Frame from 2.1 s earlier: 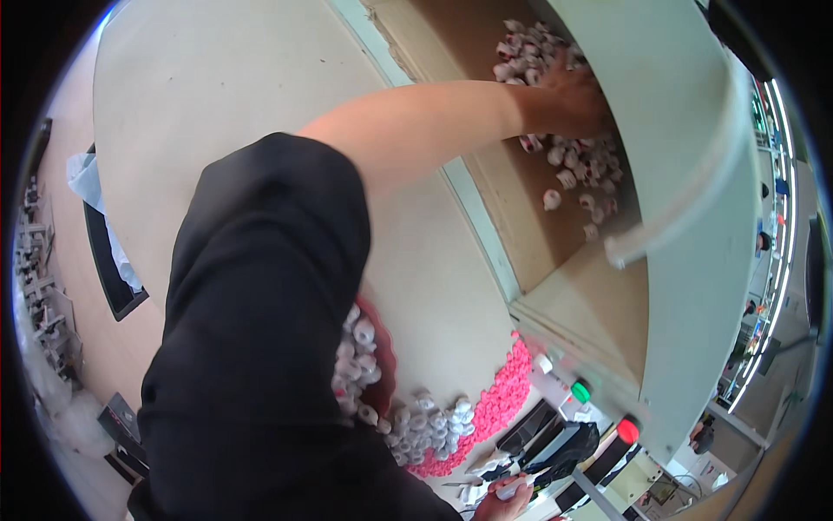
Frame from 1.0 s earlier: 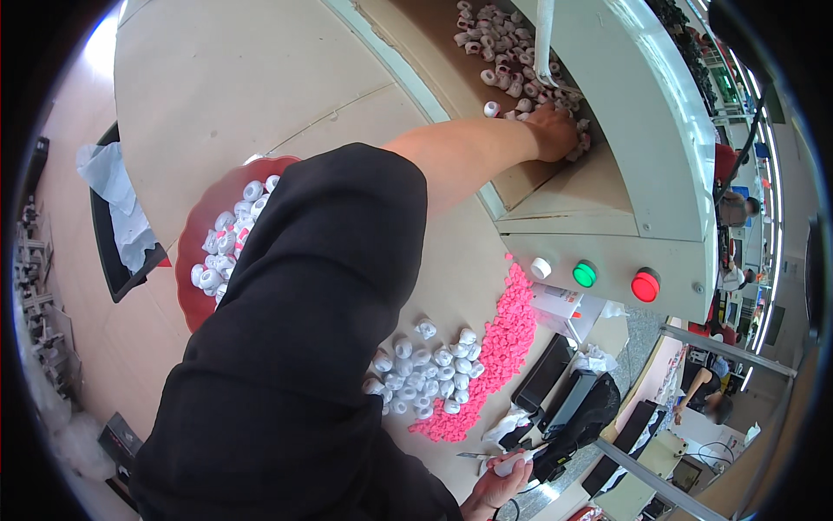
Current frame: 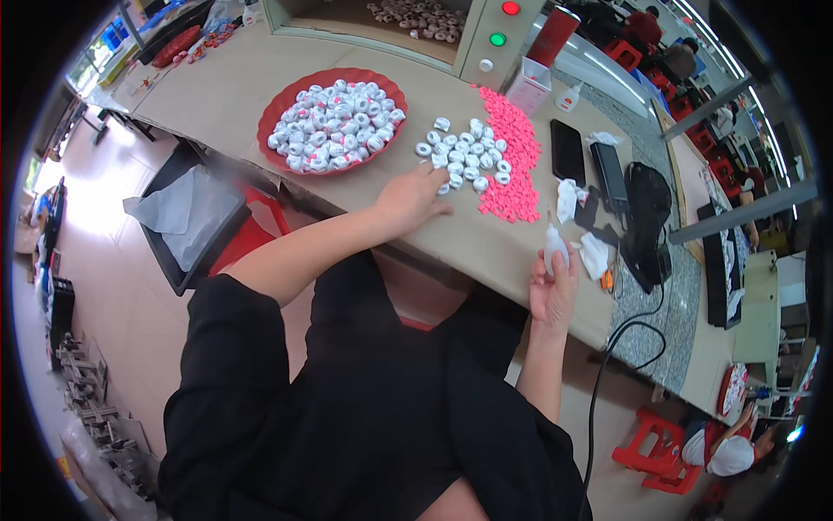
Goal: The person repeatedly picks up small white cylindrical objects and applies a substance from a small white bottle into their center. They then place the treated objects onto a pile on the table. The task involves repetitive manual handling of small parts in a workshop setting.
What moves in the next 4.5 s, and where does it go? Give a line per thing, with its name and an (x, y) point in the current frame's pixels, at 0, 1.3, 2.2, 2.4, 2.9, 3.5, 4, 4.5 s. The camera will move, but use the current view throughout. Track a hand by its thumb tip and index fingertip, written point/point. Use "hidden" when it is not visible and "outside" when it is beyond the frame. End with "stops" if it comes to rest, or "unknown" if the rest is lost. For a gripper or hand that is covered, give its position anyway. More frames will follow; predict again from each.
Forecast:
small white glue bottle: (556, 250) (549, 233) (540, 239) stops
left hand: (446, 202)/(444, 179) (487, 221)/(489, 206) (481, 225)/(485, 207) stops
right hand: (555, 252)/(559, 240) (551, 230)/(551, 222) (529, 237)/(542, 229) (529, 236)/(543, 229) (530, 235)/(542, 227) (527, 233)/(539, 228) stops

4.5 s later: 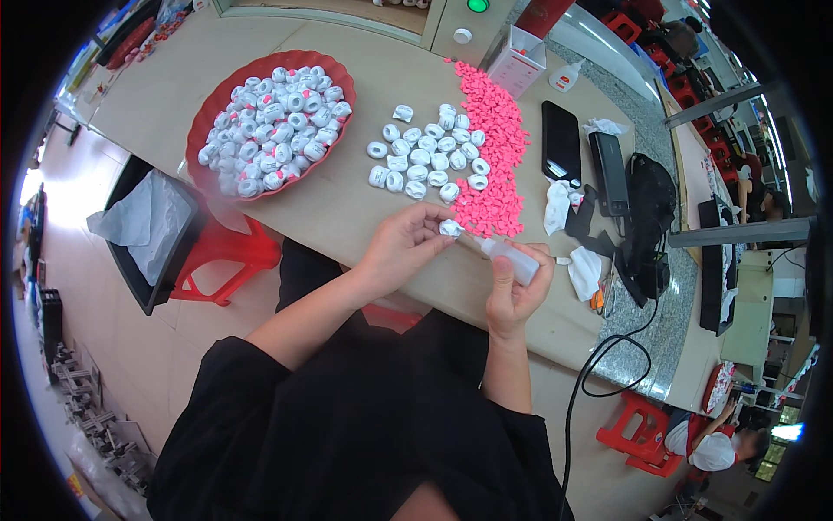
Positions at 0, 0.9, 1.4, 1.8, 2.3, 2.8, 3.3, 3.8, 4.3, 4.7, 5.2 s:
small white glue bottle: (513, 260) (513, 261) (513, 261) (545, 259) (537, 249) (523, 247) (537, 255) (543, 262) (552, 273) (521, 270) (504, 258)
tiny pink piece: hidden hidden hidden hidden hidden hidden hidden hidden (528, 264) (483, 252) (463, 245)
left hand: (446, 240)/(451, 220) (447, 240)/(449, 219) (446, 239)/(449, 220) (446, 238)/(450, 218) (453, 231)/(451, 210) (450, 237)/(451, 214) (450, 238)/(451, 216) (450, 238)/(451, 216) (450, 239)/(451, 216) (451, 242)/(459, 221) (453, 246)/(465, 230)
right hand: (498, 256)/(518, 247) (498, 257)/(519, 248) (497, 258)/(515, 247) (538, 257)/(546, 246) (528, 252)/(539, 235) (506, 239)/(508, 231) (525, 249)/(530, 253) (525, 261)/(528, 263) (534, 265)/(536, 259) (489, 257)/(492, 255) (467, 248)/(476, 242)

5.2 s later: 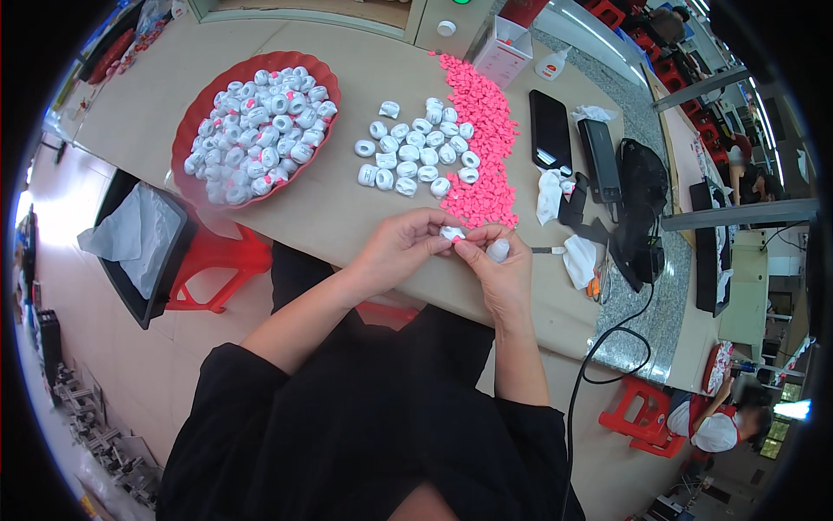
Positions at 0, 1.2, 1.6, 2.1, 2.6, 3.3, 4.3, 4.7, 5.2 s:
small white glue bottle: (498, 250) (473, 261) (553, 197) (553, 155) (605, 172) (488, 250) (474, 262) (500, 250) (487, 243)
white cylindrical part: (452, 234) (439, 230) (438, 221) (442, 223) (443, 221) (445, 224) (442, 230) (407, 197) hidden
white cylindrical part: (406, 186) (406, 186) (406, 186) (406, 186) (406, 186) (406, 186) (406, 186) (406, 186) (423, 204)
black smartphone: (549, 130) (549, 130) (549, 130) (549, 123) (572, 133) (559, 132) stops
tiny pink piece: (457, 240) (445, 236) (445, 226) (448, 227) (449, 226) (449, 225) (449, 235) (416, 202) hidden
left hand: (447, 241)/(458, 224) (441, 233)/(447, 221) (437, 225)/(443, 212) (441, 227)/(447, 216) (442, 225)/(447, 214) (441, 224)/(448, 212) (441, 234)/(449, 223) (400, 206)/(401, 188) (399, 209)/(427, 189)
right hand: (461, 242)/(469, 236) (451, 243)/(454, 232) (523, 187)/(540, 177) (536, 156)/(569, 157) (594, 162)/(591, 170) (463, 234)/(461, 222) (454, 245)/(457, 230) (471, 235)/(485, 222) (494, 235)/(494, 217)

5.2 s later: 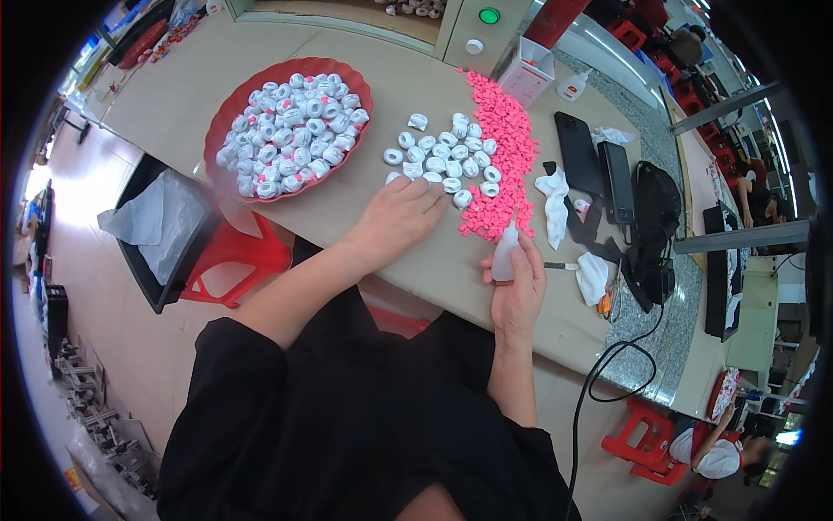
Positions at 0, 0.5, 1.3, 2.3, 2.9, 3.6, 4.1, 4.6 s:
small white glue bottle: (505, 254) (540, 243) (522, 263) (521, 262) (518, 264) (519, 263) (521, 264) (557, 252)
white cylindrical part: (447, 212) (462, 231) stops
left hand: (423, 216)/(451, 199) (461, 239)/(467, 218) stops
right hand: (512, 247)/(513, 230) (538, 244)/(543, 230) (509, 263)/(526, 253) (506, 260)/(524, 252) (498, 262)/(522, 252) (503, 261)/(522, 254) (506, 262)/(525, 255) (547, 252)/(563, 239)

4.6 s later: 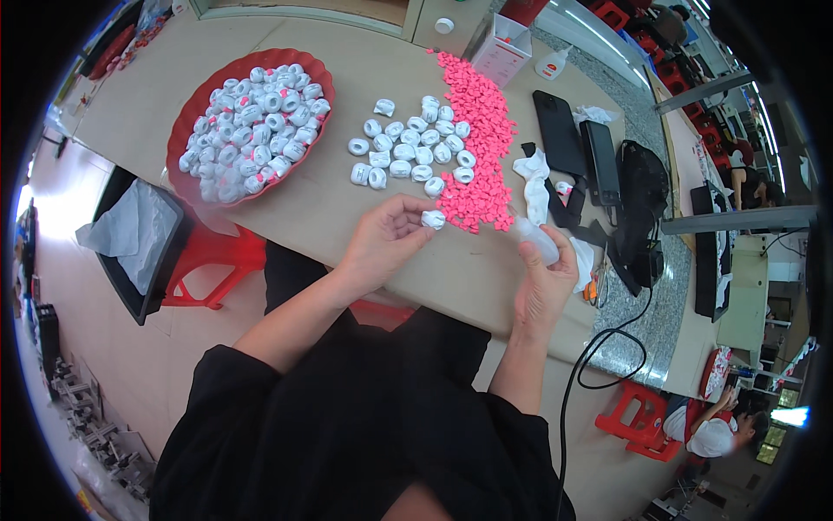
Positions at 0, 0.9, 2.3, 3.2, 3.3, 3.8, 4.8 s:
small white glue bottle: (538, 241) (531, 247) (490, 249) (474, 260) (466, 264) (481, 250) (483, 237)
white cylindrical part: (361, 173) (361, 173) (361, 173) (361, 173) (361, 173) (361, 173) (398, 196)
tiny pink piece: hidden (506, 227) (448, 237) (444, 232) (442, 233) (446, 225) hidden
left hand: (433, 232)/(436, 209) (432, 232)/(436, 209) (437, 241)/(452, 221) (437, 232)/(449, 217) (436, 231)/(447, 217) (442, 228)/(448, 215) (360, 182)/(369, 157)
right hand: (527, 241)/(545, 226) (517, 237)/(520, 228) (453, 240)/(460, 232) (447, 242)/(450, 229) (446, 243)/(450, 229) (452, 232)/(451, 224) (482, 232)/(479, 218)

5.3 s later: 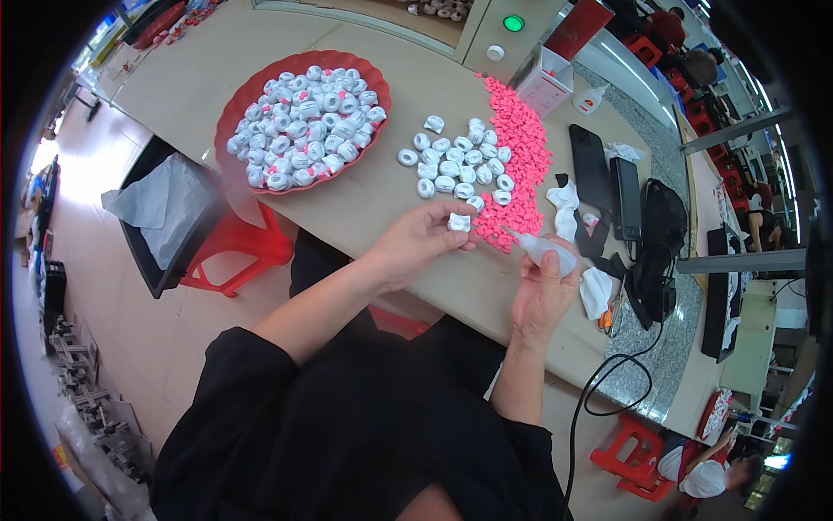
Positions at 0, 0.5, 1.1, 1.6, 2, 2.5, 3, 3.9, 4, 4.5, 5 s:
small white glue bottle: (547, 253) (531, 274) (526, 272) (525, 270) (525, 270) (524, 272) (524, 273) (560, 262) (556, 261) (521, 270) (534, 273)
left hand: (461, 224)/(474, 214) (464, 245)/(475, 225) (463, 244)/(477, 225) (463, 243)/(477, 226) (464, 244)/(477, 226) (465, 245)/(475, 224) (462, 243)/(475, 224) (464, 238)/(470, 215) (462, 237)/(468, 213) (455, 227)/(459, 204) (464, 242)/(474, 222)
right hand: (544, 253)/(555, 241) (518, 272)/(534, 263) (512, 269)/(529, 260) (512, 267)/(528, 260) (512, 266)/(530, 258) (507, 266)/(528, 260) (509, 267)/(528, 261) (550, 263)/(567, 246) (546, 263)/(567, 246) (502, 259)/(511, 246) (497, 257)/(505, 250)

